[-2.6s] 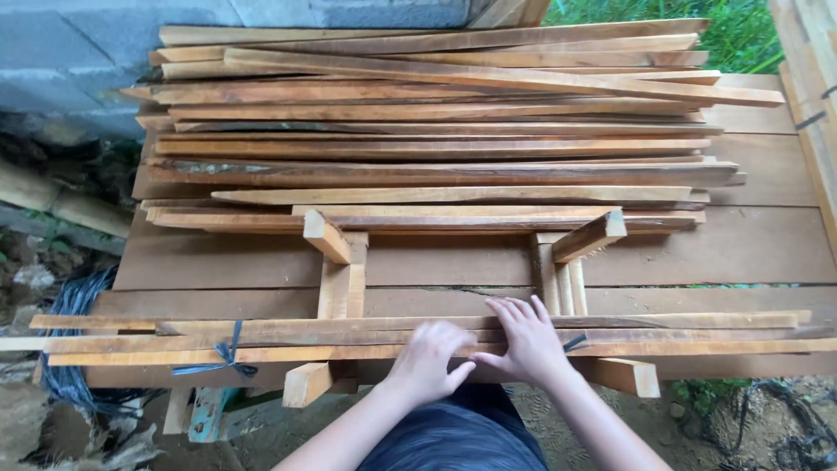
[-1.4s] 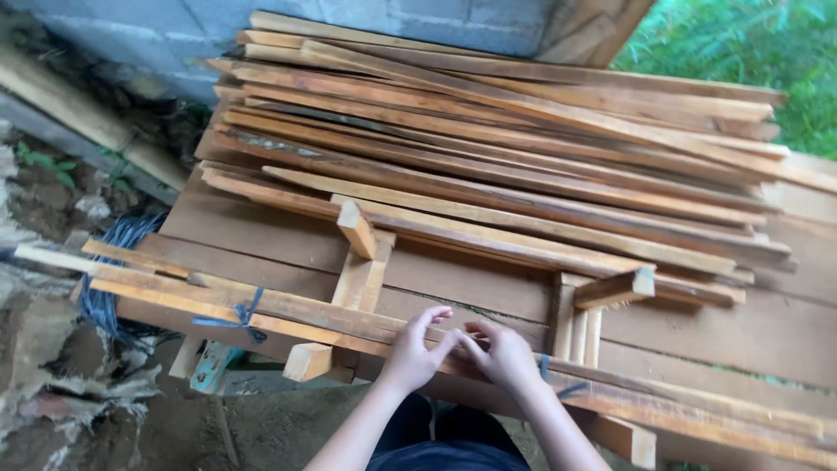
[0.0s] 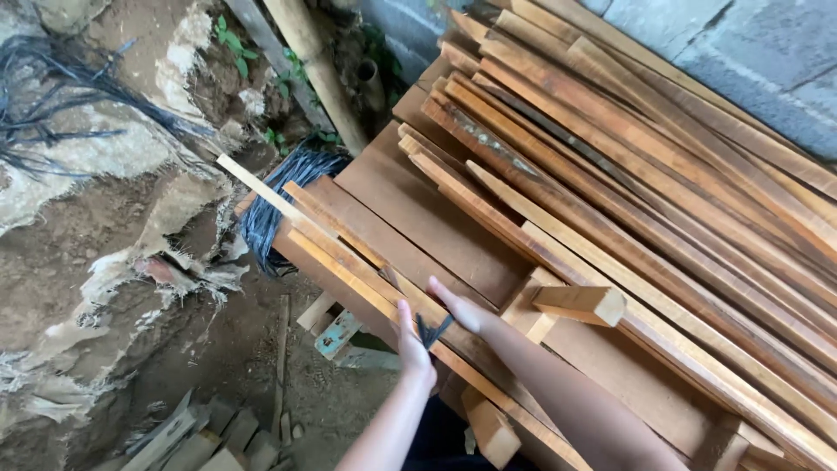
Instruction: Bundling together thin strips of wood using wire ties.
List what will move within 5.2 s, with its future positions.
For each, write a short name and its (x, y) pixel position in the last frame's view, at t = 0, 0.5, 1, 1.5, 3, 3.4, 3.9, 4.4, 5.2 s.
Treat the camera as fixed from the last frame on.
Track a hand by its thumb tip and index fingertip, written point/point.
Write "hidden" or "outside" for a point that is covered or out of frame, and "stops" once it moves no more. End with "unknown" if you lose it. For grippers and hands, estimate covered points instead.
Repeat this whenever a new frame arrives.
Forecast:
tied bundle of wood strips: (530, 399) (550, 430) (577, 448) (576, 437) (596, 421) (592, 406) (594, 422) (593, 425) (597, 440)
left hand: (399, 300)/(414, 298) (435, 408)/(439, 394) (623, 457)/(596, 460) outside/(606, 461) (622, 440)/(605, 444) (581, 432)/(563, 428) (678, 470)/(666, 456) (675, 452)/(650, 419) outside/(688, 464)
right hand: (433, 278)/(429, 288) (529, 378)/(520, 359) (638, 446)/(610, 436) (629, 438)/(598, 423) (621, 398)/(608, 407) (625, 413)/(641, 403) outside outside outside

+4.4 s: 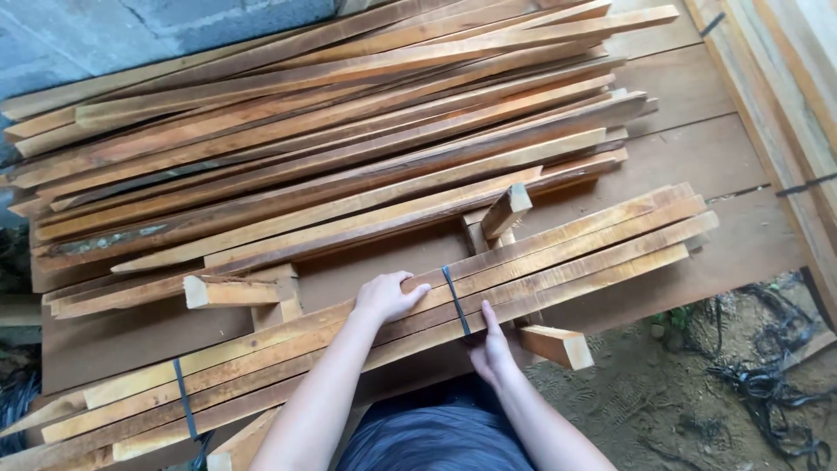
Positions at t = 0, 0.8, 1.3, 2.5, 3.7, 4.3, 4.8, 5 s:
tied bundle of wood strips: (360, 334) (362, 342) (350, 345) (356, 337) (332, 353) (306, 353) (252, 381) (252, 379)
left hand: (424, 287)/(412, 278) (476, 298)/(452, 279) (438, 372)/(434, 306) (434, 355)/(428, 314) (357, 375)/(350, 337) (143, 427)/(179, 423) (118, 434)/(159, 401) (121, 435)/(161, 404)
right hand: (486, 292)/(472, 305) (503, 305)/(480, 304) (452, 341)/(458, 355) (408, 277)/(427, 282) (324, 319)/(352, 303) (162, 376)/(193, 343) (119, 392)/(181, 360) (125, 392)/(187, 356)

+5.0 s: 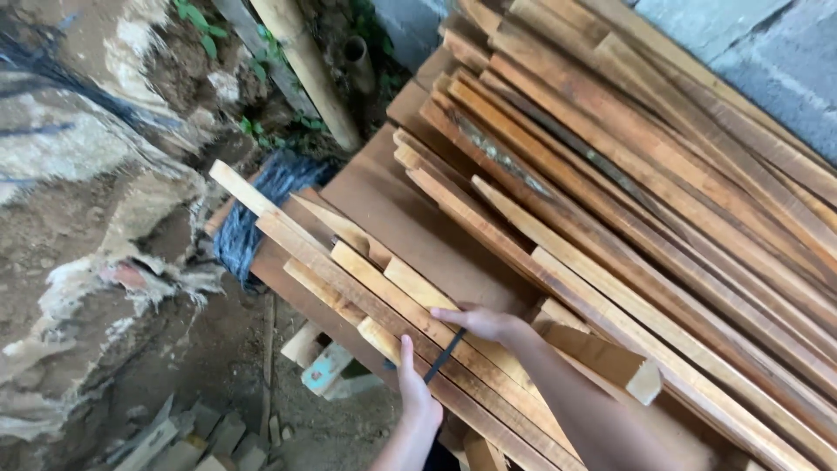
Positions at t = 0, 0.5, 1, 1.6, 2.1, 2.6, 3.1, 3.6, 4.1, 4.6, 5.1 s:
tied bundle of wood strips: (549, 432) (559, 444) (572, 457) (594, 448) (576, 465) outside outside outside outside outside outside
left hand: (404, 339)/(422, 330) (406, 350)/(408, 350) outside outside/(566, 469) outside outside outside outside outside outside outside
right hand: (437, 313)/(458, 307) (467, 334)/(479, 306) outside/(635, 442) outside/(661, 459) outside outside outside outside outside outside outside

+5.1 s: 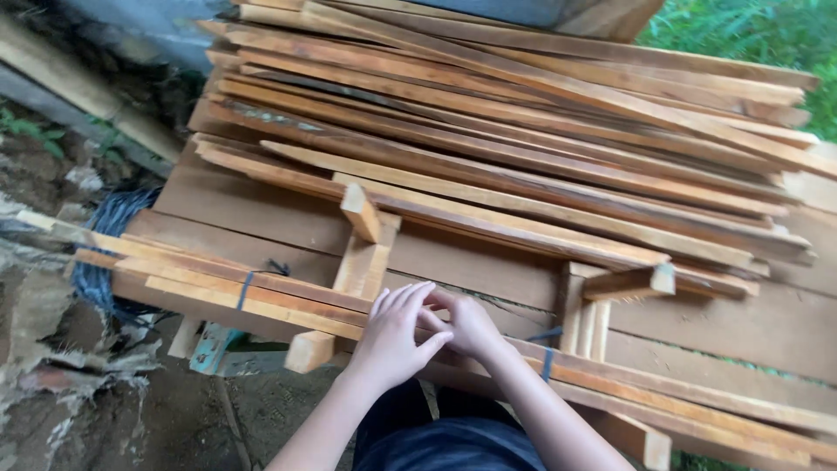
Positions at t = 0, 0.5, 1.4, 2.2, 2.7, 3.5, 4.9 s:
tied bundle of wood strips: (412, 334) (365, 333) (370, 325) (405, 341) (412, 330) (438, 309) (453, 321)
left hand: (439, 342)/(428, 285) (142, 287)/(197, 301) (215, 325)/(252, 313) (398, 334)/(413, 342) (397, 324)/(405, 344) (459, 347)/(464, 357) (591, 358)/(546, 339)
right hand: (419, 315)/(423, 303) (237, 267)/(268, 272) (262, 270)/(276, 273) (420, 316)/(436, 329) (419, 295)/(450, 304) (478, 315)/(473, 312) (623, 389)/(576, 365)

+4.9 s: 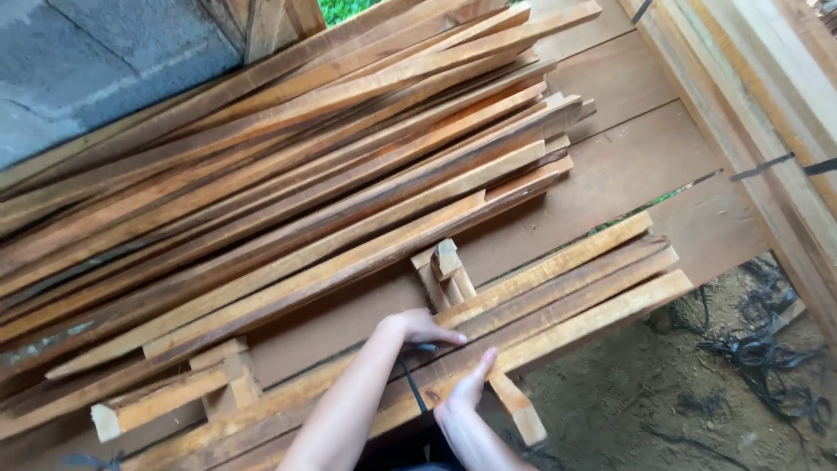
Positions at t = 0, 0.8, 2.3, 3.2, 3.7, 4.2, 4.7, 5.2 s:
tied bundle of wood strips: (327, 403) (310, 418) (277, 443) (230, 467) outside (264, 451) (294, 431) (294, 431)
left hand: (461, 344)/(431, 340) (409, 403)/(374, 356) (346, 442)/(335, 415) outside outside outside (279, 460)/(311, 442) (267, 461)/(280, 443)
right hand: (497, 355)/(463, 349) (433, 391)/(420, 418) (293, 383)/(308, 364) outside/(154, 459) outside/(153, 470) (221, 430)/(225, 399) (350, 397)/(365, 346) (344, 396)/(360, 344)

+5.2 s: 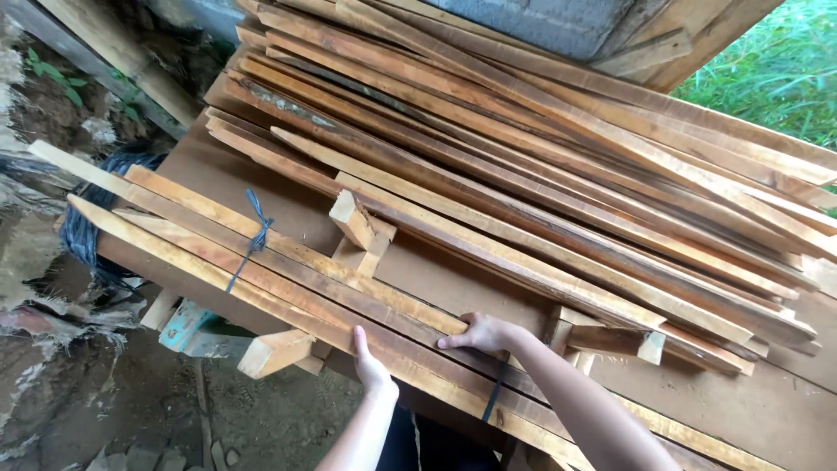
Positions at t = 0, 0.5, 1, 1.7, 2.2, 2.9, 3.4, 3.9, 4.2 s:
tied bundle of wood strips: (399, 334) (424, 348) (482, 461) outside outside outside outside outside outside
left hand: (355, 332)/(356, 327) (373, 343)/(388, 334) (415, 454)/(453, 406) outside outside outside outside outside outside
right hand: (443, 346)/(465, 321) (480, 353)/(505, 333) outside/(614, 430) outside outside outside outside outside outside

